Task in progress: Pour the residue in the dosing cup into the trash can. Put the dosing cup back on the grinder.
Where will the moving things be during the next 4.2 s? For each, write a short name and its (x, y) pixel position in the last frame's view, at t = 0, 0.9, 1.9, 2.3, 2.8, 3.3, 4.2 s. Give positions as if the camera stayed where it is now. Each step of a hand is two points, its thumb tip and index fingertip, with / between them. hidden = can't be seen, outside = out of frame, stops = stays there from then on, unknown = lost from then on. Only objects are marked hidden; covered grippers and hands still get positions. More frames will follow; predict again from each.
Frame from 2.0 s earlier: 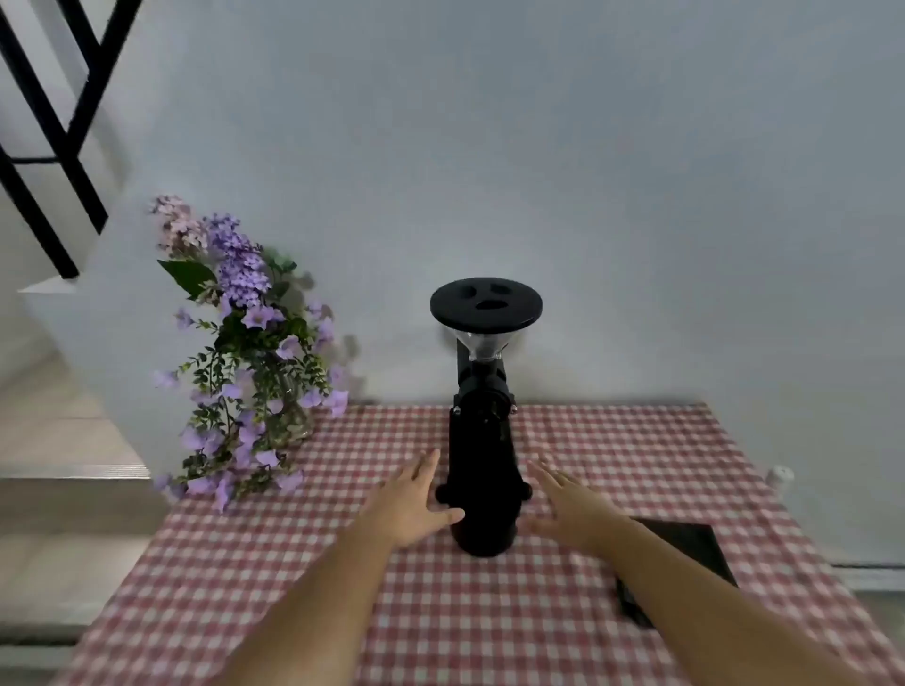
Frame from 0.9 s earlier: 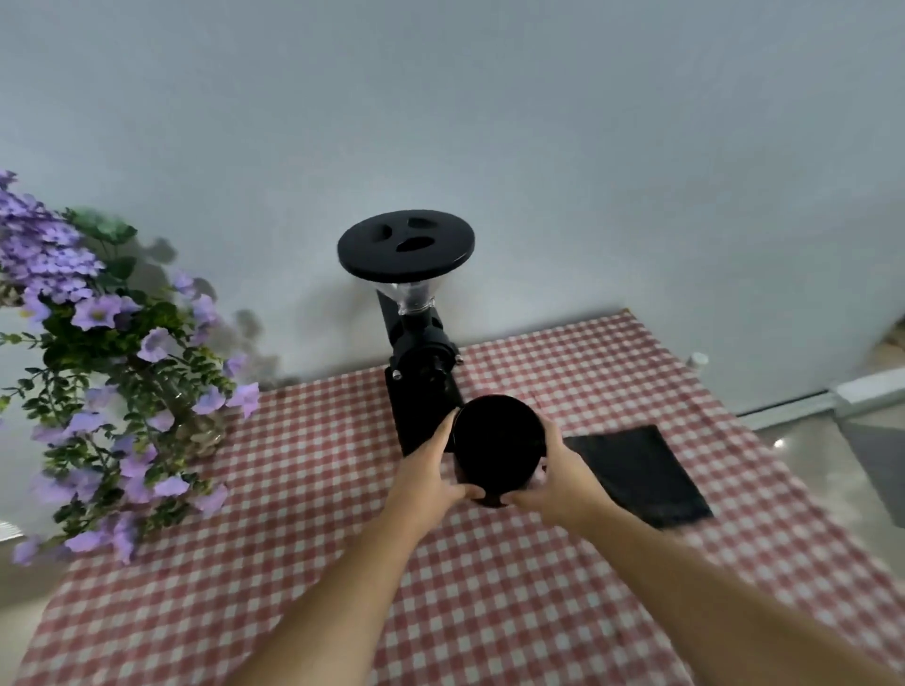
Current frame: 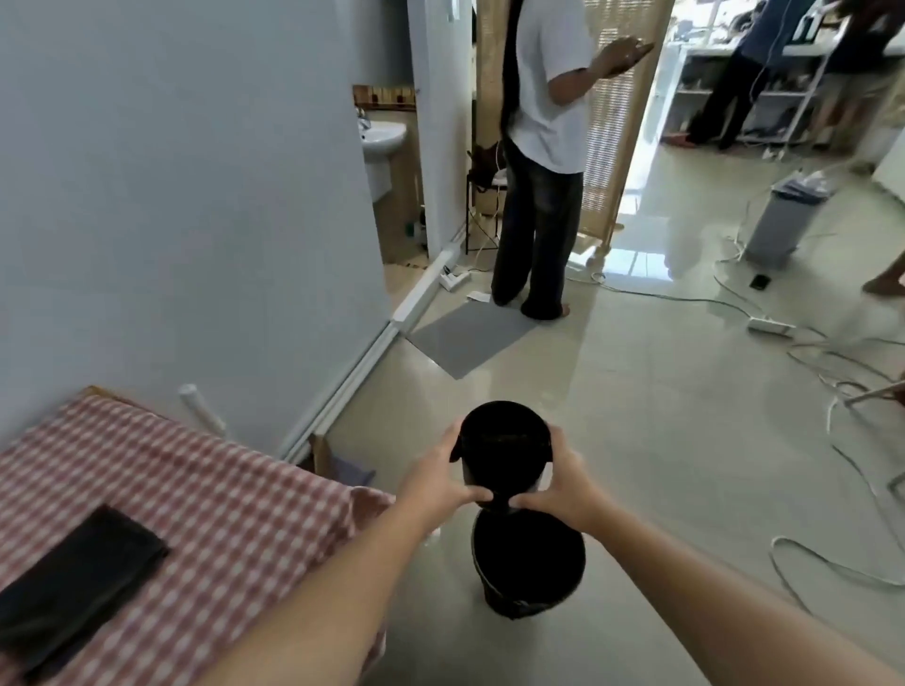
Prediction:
black dosing cup: (503, 453) (531, 550) (536, 547) (538, 537) (528, 459) (304, 450) outside
left hand: (495, 500)/(470, 415) (537, 528)/(510, 520) (537, 511)/(513, 533) (534, 523)/(516, 519) (528, 494)/(502, 433) (320, 495)/(248, 428) outside
right hand: (508, 505)/(532, 424) (532, 537)/(554, 540) (543, 508)/(553, 541) (538, 514)/(559, 520) (533, 495)/(549, 436) (334, 498)/(318, 393) outside

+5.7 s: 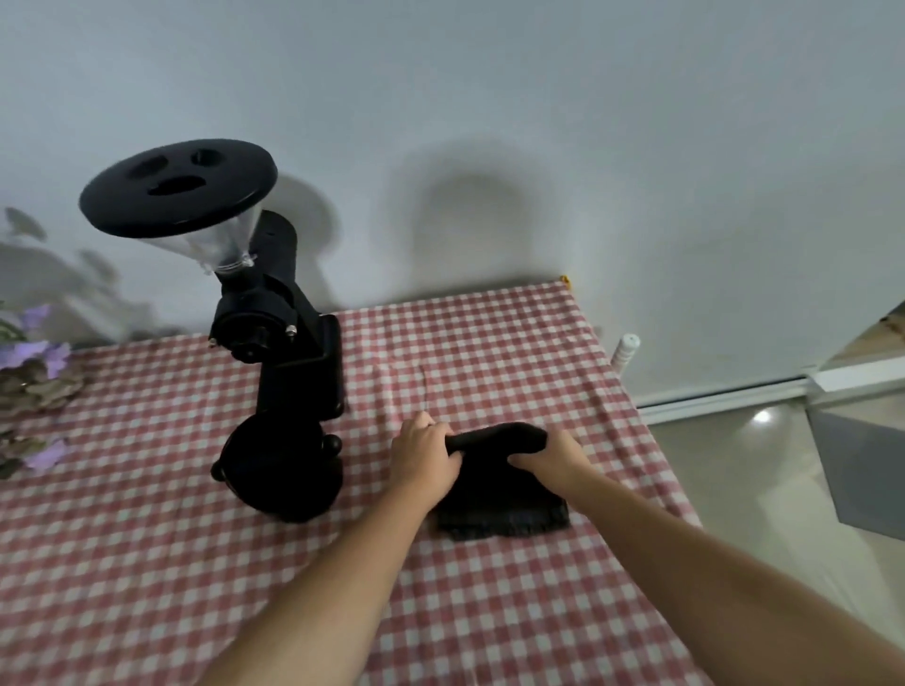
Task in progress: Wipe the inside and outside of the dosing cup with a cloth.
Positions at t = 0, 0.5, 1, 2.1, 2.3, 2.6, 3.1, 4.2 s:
black dosing cup: (280, 468) (280, 468) (280, 468) (292, 488) (303, 480) (304, 482) (308, 480) (316, 477)
dark gray cloth: (499, 481) (421, 414) (283, 418) (318, 445) (319, 438) (325, 443) (321, 449) (332, 435)
left hand: (457, 441)/(452, 438) (361, 388)/(352, 415) (230, 415)/(245, 413) (299, 503)/(253, 415) (309, 505)/(266, 421) (305, 518)/(289, 405) stops
right hand: (509, 454)/(524, 442) (437, 378)/(440, 369) (260, 447)/(267, 405) (314, 483)/(264, 460) (336, 439)/(288, 412) (329, 475)/(279, 451) (320, 502)/(262, 479) (336, 445)/(287, 425)

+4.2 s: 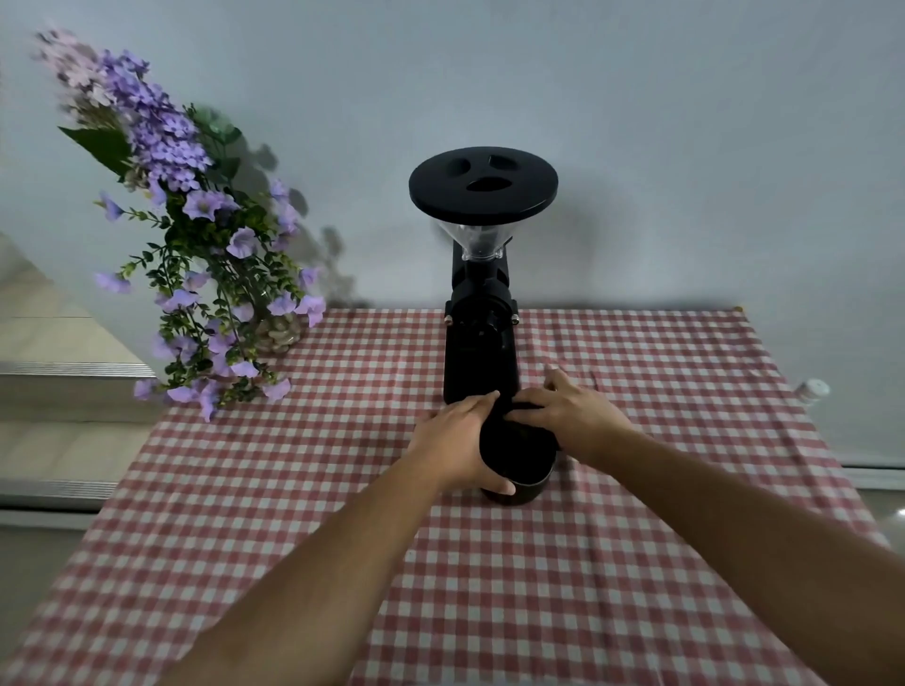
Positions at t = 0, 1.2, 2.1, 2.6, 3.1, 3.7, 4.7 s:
dark gray cloth: (526, 420) (521, 427) (538, 498) (519, 430) (569, 477) (542, 513) (532, 435)
right hand: (540, 429)/(499, 402) (534, 441)/(498, 414) (552, 486)/(523, 447) (527, 462)/(489, 424) (580, 470)/(535, 461) (553, 473)/(511, 459) (552, 448)/(511, 420)

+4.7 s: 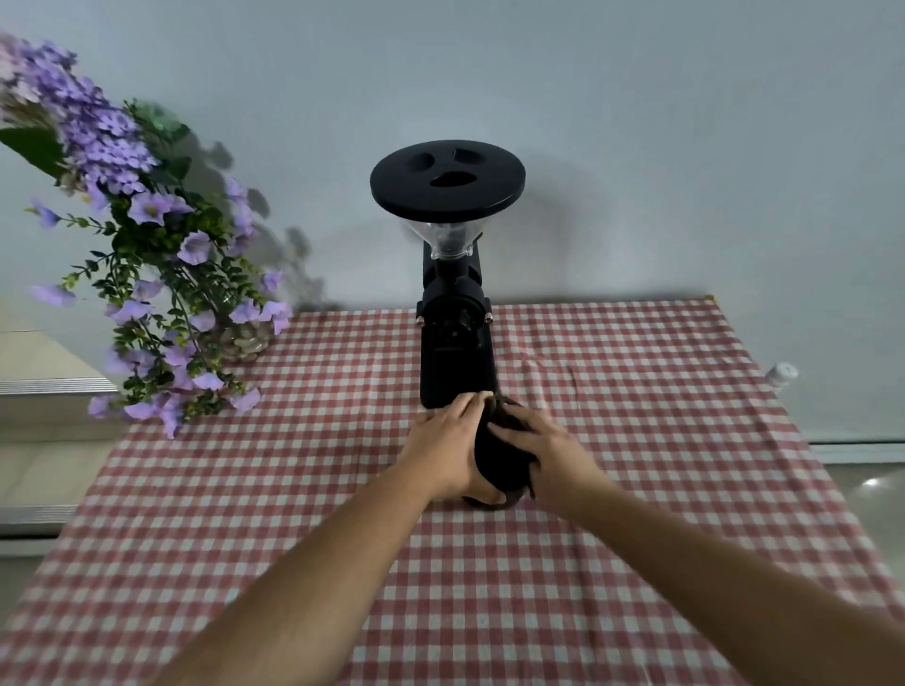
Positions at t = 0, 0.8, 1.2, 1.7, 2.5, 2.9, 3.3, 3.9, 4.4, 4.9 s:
dark gray cloth: (511, 436) (541, 471) (524, 460) (529, 441) (579, 490) (543, 470) (521, 520) (568, 436) (557, 448) (548, 436)
left hand: (506, 495)/(488, 385) (509, 493)/(491, 385) (501, 495)/(495, 386) (503, 495)/(492, 386) (504, 497)/(488, 385) (503, 496)/(490, 384) (490, 491)/(490, 386) (463, 497)/(510, 392) (496, 515)/(521, 402) (492, 507)/(509, 397)
right hand: (531, 448)/(489, 421) (549, 446)/(538, 416) (530, 474)/(516, 423) (539, 464)/(516, 440) (572, 467)/(559, 461) (557, 459)/(541, 452) (537, 526)/(519, 494) (576, 423)/(569, 401) (574, 442)/(556, 416) (572, 437)/(550, 410)

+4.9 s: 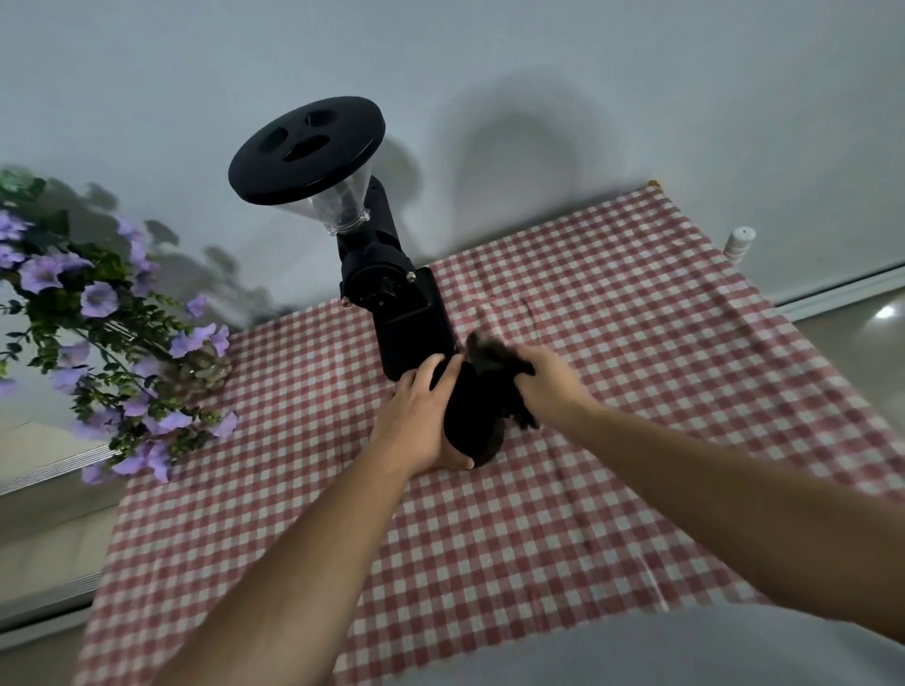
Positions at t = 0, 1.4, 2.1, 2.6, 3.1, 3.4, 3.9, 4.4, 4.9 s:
dark gray cloth: (502, 375) (507, 405) (501, 362) (489, 400) (507, 403) (484, 412) (500, 418) (510, 417) (515, 437)
left hand: (469, 457)/(456, 348) (504, 413)/(411, 361) (497, 447)/(434, 361) (491, 448)/(432, 357) (494, 445)/(435, 358) (492, 443)/(430, 358) (493, 441)/(430, 357) (493, 439)/(432, 355) (490, 446)/(435, 356)
right hand: (524, 368)/(499, 349) (524, 402)/(491, 381) (521, 350)/(491, 340) (496, 397)/(461, 410) (507, 364)/(464, 397) (487, 415)/(448, 405) (504, 406)/(462, 416) (523, 406)/(481, 408) (513, 419)/(489, 400)

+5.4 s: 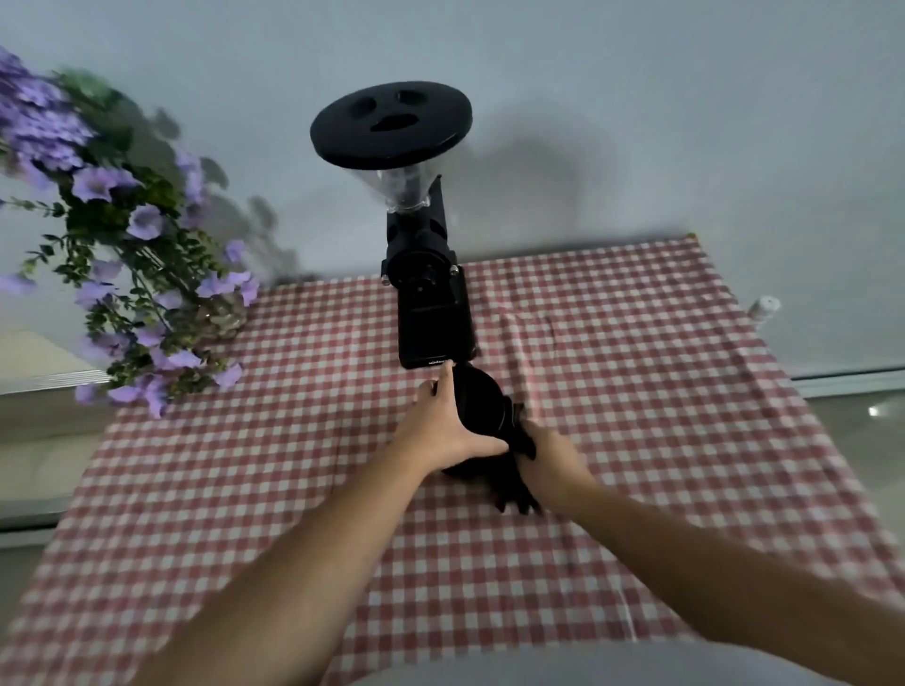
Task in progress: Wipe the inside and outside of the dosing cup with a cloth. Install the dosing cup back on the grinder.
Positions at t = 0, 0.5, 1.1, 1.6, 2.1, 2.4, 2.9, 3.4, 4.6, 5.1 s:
black dosing cup: (475, 417) (478, 419) (481, 427) (472, 425) (482, 421) (480, 429) (468, 427) (459, 435) (445, 435) (440, 422)
dark gray cloth: (515, 467) (528, 469) (557, 390) (539, 415) (542, 390) (563, 464) (547, 467) (558, 467) (562, 446) (562, 446)
left hand: (509, 449)/(454, 352) (507, 450)/(471, 361) (468, 467)/(493, 372) (493, 443)/(432, 350) (490, 458)/(453, 351) (523, 442)/(435, 363) (472, 469)/(448, 356) (458, 481)/(459, 362) (425, 463)/(401, 448) (399, 447)/(399, 440)
right hand: (518, 445)/(500, 425) (528, 451)/(516, 454) (562, 375)/(548, 376) (549, 400)/(533, 388) (554, 378)/(536, 361) (550, 423)/(539, 434) (546, 441)/(533, 453) (545, 434)/(538, 446) (489, 378)/(456, 358) (483, 373)/(459, 367)

